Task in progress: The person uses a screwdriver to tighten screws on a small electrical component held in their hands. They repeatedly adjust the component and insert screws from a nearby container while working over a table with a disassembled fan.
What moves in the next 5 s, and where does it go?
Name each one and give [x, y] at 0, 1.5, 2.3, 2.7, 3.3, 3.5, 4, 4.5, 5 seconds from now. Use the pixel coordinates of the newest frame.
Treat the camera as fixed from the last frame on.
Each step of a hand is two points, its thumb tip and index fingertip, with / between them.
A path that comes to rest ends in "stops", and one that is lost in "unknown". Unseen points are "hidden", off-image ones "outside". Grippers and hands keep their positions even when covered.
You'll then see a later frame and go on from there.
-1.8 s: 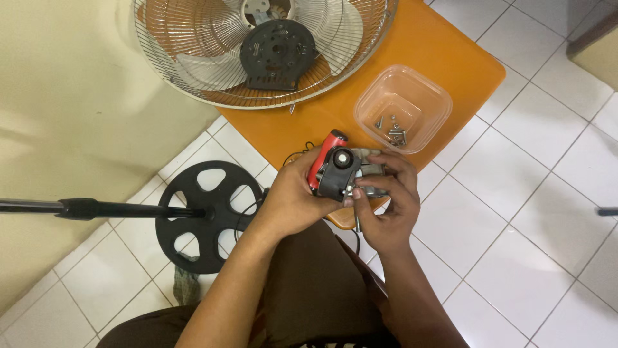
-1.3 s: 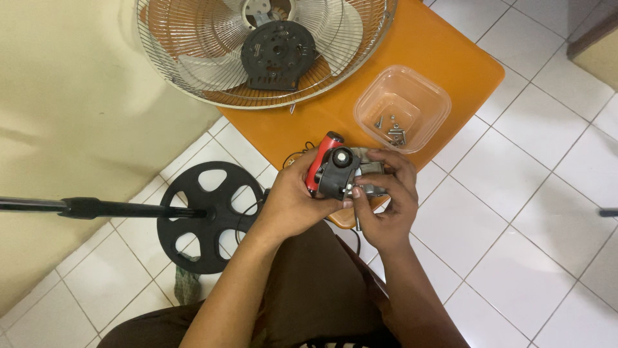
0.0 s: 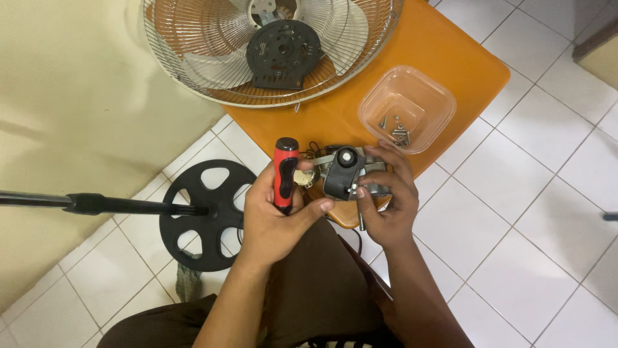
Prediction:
red and black screwdriver: [285, 179] [276, 185] [329, 212] [339, 211] [341, 201] [336, 200] [322, 199] [317, 199] [327, 193]
left hand: [330, 204]/[310, 165] [277, 192]/[299, 181] [363, 201]/[340, 182] [368, 206]/[353, 181] [363, 202]/[351, 178] [364, 200]/[345, 176] [353, 195]/[336, 179] [353, 196]/[334, 177] [357, 197]/[342, 176]

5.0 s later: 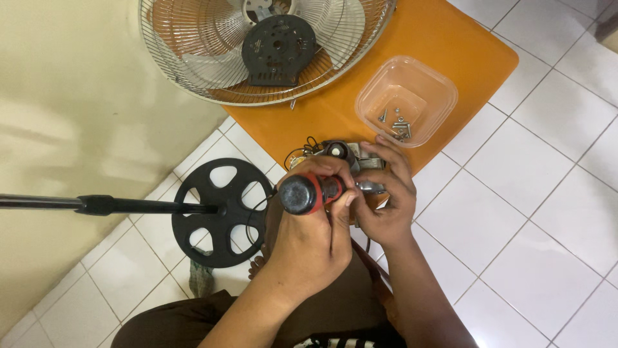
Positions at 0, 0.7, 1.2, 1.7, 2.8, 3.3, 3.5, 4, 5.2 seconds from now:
red and black screwdriver: [318, 191] [325, 179] [322, 175] [326, 172] [317, 172] [321, 173] [322, 166] [323, 169] [325, 160]
left hand: [349, 195]/[332, 173] [351, 189]/[340, 163] [347, 189]/[337, 158] [351, 189]/[308, 142] [337, 180]/[308, 139] [345, 187]/[317, 126] [316, 175]/[314, 117] [329, 170]/[326, 126] [323, 169]/[323, 123]

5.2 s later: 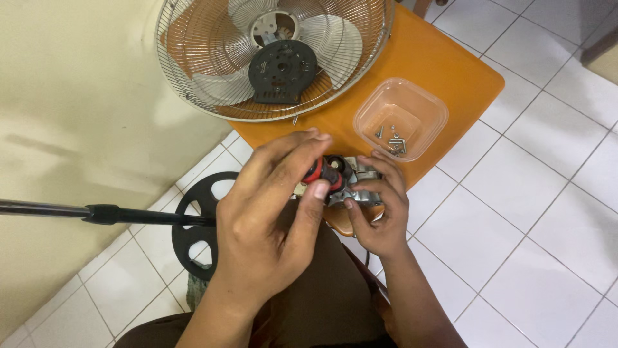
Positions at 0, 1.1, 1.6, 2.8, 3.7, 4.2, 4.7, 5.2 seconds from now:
red and black screwdriver: [322, 172] [338, 183] [340, 180] [331, 172] [337, 177] [349, 172] [326, 170] [350, 168]
left hand: [321, 180]/[320, 139] [357, 195]/[345, 153] [358, 201]/[348, 149] [336, 182]/[329, 126] [354, 201]/[348, 143] [345, 186]/[360, 131] [329, 170]/[333, 123] [347, 183]/[359, 145]

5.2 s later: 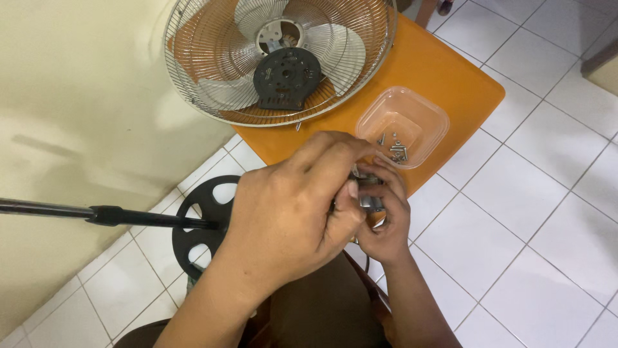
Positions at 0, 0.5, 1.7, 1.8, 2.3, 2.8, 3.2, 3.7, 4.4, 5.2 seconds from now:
red and black screwdriver: [353, 175] [335, 154] [353, 176] [352, 172] [351, 182] [343, 185] [349, 188] [347, 180] [351, 184] [350, 177]
left hand: [351, 190]/[363, 153] [348, 156]/[329, 135] [355, 194]/[361, 136] [353, 184]/[359, 129] [337, 189]/[364, 138] [345, 200]/[355, 165] [365, 196]/[367, 154] [376, 201]/[353, 147] [361, 193]/[345, 161] [348, 181]/[353, 142]

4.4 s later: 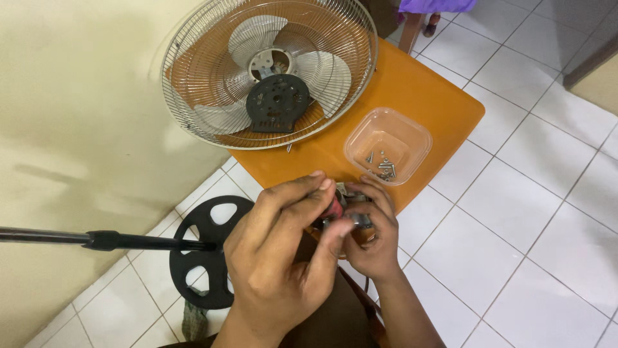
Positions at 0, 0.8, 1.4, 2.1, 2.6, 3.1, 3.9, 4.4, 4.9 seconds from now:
red and black screwdriver: [333, 207] [332, 200] [329, 193] [329, 208] [328, 199] [331, 222] [330, 204] [341, 217] [341, 199]
left hand: [343, 215]/[326, 186] [331, 204]/[333, 168] [335, 200]/[321, 158] [343, 210]/[329, 186] [333, 196]/[320, 175] [360, 217]/[347, 192] [361, 220]/[348, 197] [354, 228]/[344, 193] [333, 214]/[335, 174]

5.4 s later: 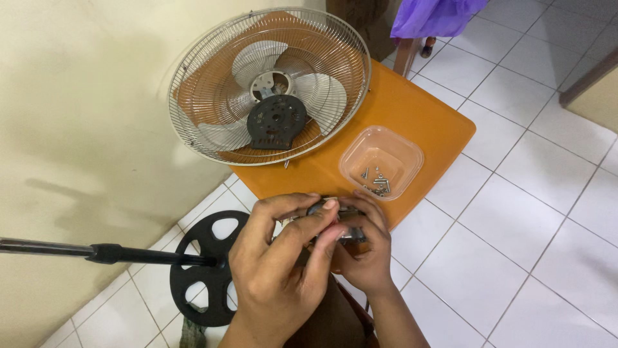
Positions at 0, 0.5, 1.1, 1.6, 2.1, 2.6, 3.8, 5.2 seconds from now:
red and black screwdriver: [323, 214] [315, 208] [318, 213] [311, 203] [315, 204] [309, 207] [320, 214] [324, 213]
left hand: [340, 226]/[328, 204] [333, 213]/[312, 215] [335, 216]/[315, 188] [324, 214]/[308, 192] [314, 217]/[307, 191] [309, 213]/[298, 187] [338, 217]/[316, 196] [338, 209]/[326, 201]

